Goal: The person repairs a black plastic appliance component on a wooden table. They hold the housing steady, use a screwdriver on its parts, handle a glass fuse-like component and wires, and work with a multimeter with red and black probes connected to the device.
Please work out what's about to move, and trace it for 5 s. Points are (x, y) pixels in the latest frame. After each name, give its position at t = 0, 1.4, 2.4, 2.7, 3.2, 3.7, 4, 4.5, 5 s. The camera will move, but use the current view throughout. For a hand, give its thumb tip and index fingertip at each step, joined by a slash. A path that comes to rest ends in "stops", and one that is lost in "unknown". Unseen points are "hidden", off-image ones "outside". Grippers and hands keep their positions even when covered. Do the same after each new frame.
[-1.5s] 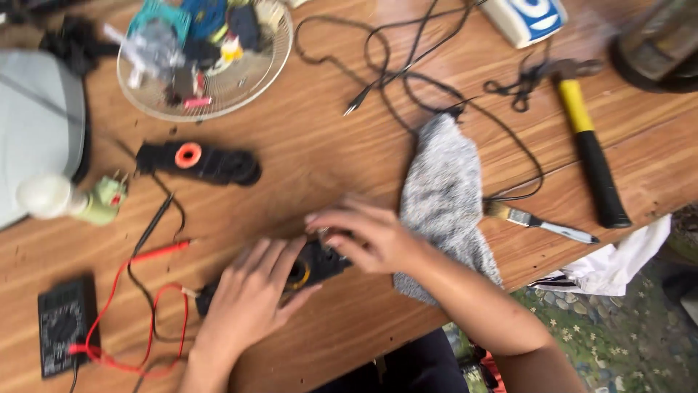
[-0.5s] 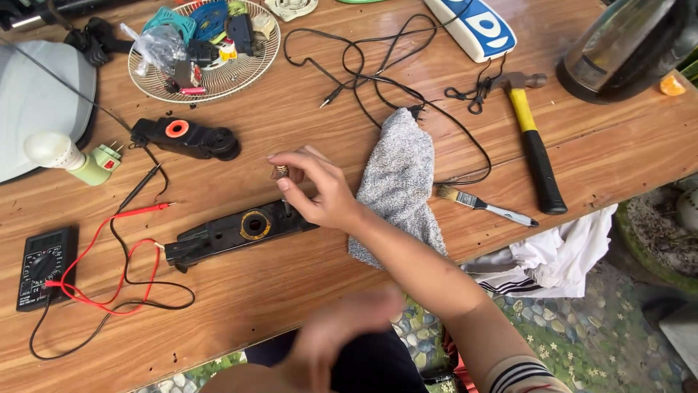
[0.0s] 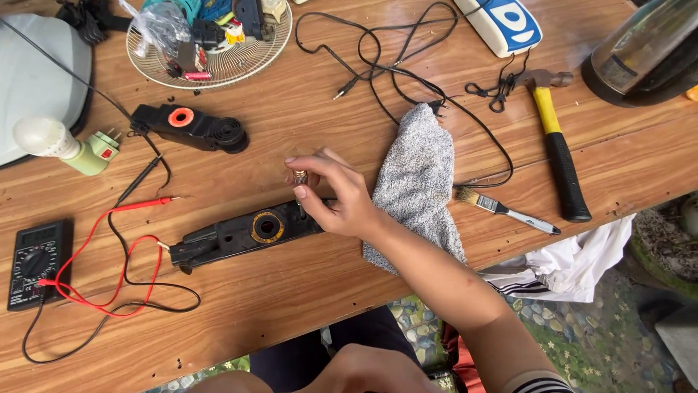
clear-handled tester screwdriver with metal cap: (300, 184) (308, 189) (352, 164) (331, 183) (323, 198) (329, 199) (329, 195) (314, 210) (315, 185)
left hand: outside (272, 173)/(277, 172) (277, 166)/(278, 167) (292, 166)/(286, 171) (287, 172)/(283, 171) (289, 174)/(285, 170) (289, 173)/(284, 167) (290, 172)/(286, 169) (283, 178)/(280, 176)
right hand: (296, 186)/(292, 162) (302, 191)/(307, 168) (356, 168)/(345, 144) (330, 175)/(344, 146) (343, 194)/(344, 179) (336, 194)/(354, 179) (334, 206)/(342, 175) (316, 173)/(346, 216) (304, 177)/(312, 159)

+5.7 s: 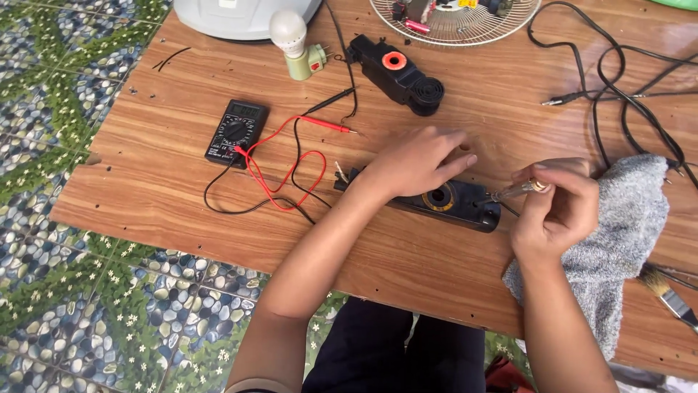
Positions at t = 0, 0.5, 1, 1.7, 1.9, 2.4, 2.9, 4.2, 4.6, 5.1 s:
clear-handled tester screwdriver with metal cap: (515, 191) (511, 188) (515, 192) (517, 205) (519, 204) (506, 195) (518, 202) (496, 184) (488, 171) (499, 177)
left hand: (470, 157)/(458, 154) (469, 162)/(463, 149) (469, 165)/(468, 156) (471, 166)/(464, 156) (470, 167)/(463, 157) (470, 169)/(462, 159) (468, 167)/(465, 157) (459, 175)/(462, 167) (462, 165)/(457, 158) (453, 165)/(454, 158)
right hand: (542, 176)/(544, 172) (531, 176)/(536, 159) (533, 194)/(506, 167) (508, 188)/(552, 192) (498, 202)/(509, 190) (511, 193)/(511, 176) (483, 205)/(529, 190) (484, 194)/(492, 161) (483, 178)/(480, 161) (485, 182)/(504, 144)

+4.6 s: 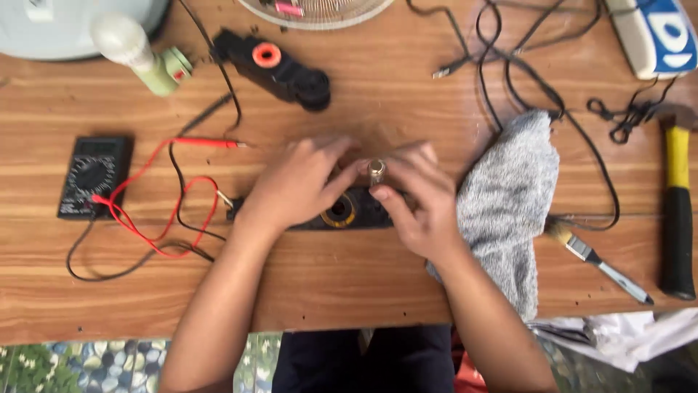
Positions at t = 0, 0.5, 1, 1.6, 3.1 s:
clear-handled tester screwdriver with metal cap: (375, 176) (389, 179) (370, 184) (388, 184) (369, 204)
left hand: (358, 166)/(355, 156) (350, 166)/(353, 155) (350, 163)/(355, 151) (352, 162)/(356, 150) (353, 185)/(339, 192)
right hand: (369, 186)/(366, 165) (376, 187)/(387, 141) (373, 190)/(361, 181) (374, 202)/(398, 182) (360, 208)/(352, 201)

